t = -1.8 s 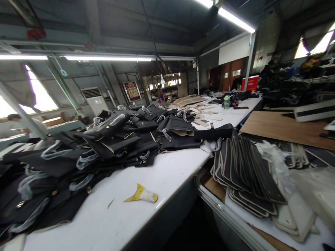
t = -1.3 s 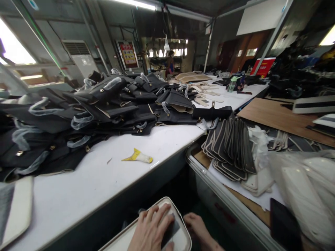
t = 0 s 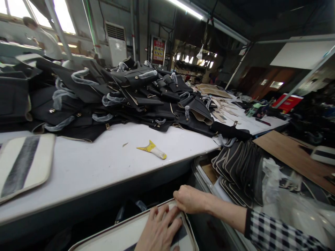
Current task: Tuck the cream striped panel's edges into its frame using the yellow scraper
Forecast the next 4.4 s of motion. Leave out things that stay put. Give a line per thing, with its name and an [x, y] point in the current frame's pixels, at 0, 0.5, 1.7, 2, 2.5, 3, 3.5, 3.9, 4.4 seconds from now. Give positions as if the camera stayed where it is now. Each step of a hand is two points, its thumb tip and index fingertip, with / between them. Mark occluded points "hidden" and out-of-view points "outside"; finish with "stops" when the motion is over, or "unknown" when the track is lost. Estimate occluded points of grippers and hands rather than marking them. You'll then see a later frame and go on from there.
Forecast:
cream striped panel on black bag frame: [141, 241] [138, 243] [134, 248] [137, 245] [145, 241] [161, 242] [170, 238] [170, 233] [173, 239]
left hand: [183, 249]/[182, 225] [183, 249]/[183, 224] outside/[186, 232] outside/[187, 233] [179, 249]/[186, 226] [175, 233]/[186, 220] [181, 203]/[188, 209] [178, 203]/[186, 212] [183, 216]/[191, 219]
right hand: [179, 201]/[179, 203] [179, 202]/[179, 202] [189, 231]/[185, 225] [193, 229]/[187, 237] [191, 231]/[185, 224] [192, 233]/[188, 217] [194, 234]/[189, 217] [193, 237]/[189, 220] [193, 232]/[187, 221]

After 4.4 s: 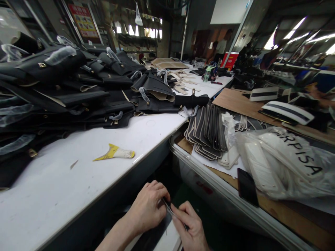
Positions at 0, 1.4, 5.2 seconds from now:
cream striped panel on black bag frame: [154, 237] outside [164, 226]
left hand: [160, 207]/[170, 204] [157, 236]/[170, 213] unknown
right hand: [174, 215]/[167, 208] [173, 226]/[165, 219] [123, 217]/[126, 216]

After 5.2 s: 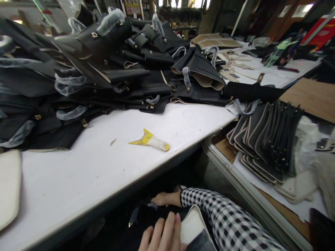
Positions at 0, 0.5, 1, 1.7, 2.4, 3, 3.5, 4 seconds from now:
cream striped panel on black bag frame: [188, 236] outside outside outside outside outside outside outside
right hand: [148, 205]/[150, 205] [136, 197]/[146, 217] [127, 236]/[143, 241] outside outside outside outside outside

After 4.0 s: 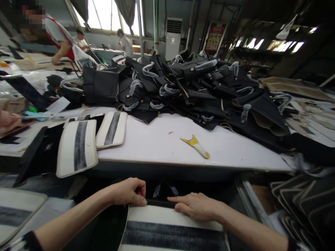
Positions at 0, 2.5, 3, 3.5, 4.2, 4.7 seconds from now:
cream striped panel on black bag frame: [174, 234] [190, 242] [180, 244] [178, 242] [171, 241] [170, 241]
left hand: [145, 204]/[143, 199] outside outside outside outside outside

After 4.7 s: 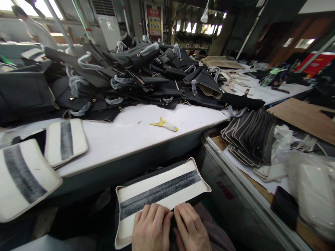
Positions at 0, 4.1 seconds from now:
right hand: [181, 227]/[174, 211] [168, 128]/[170, 124]

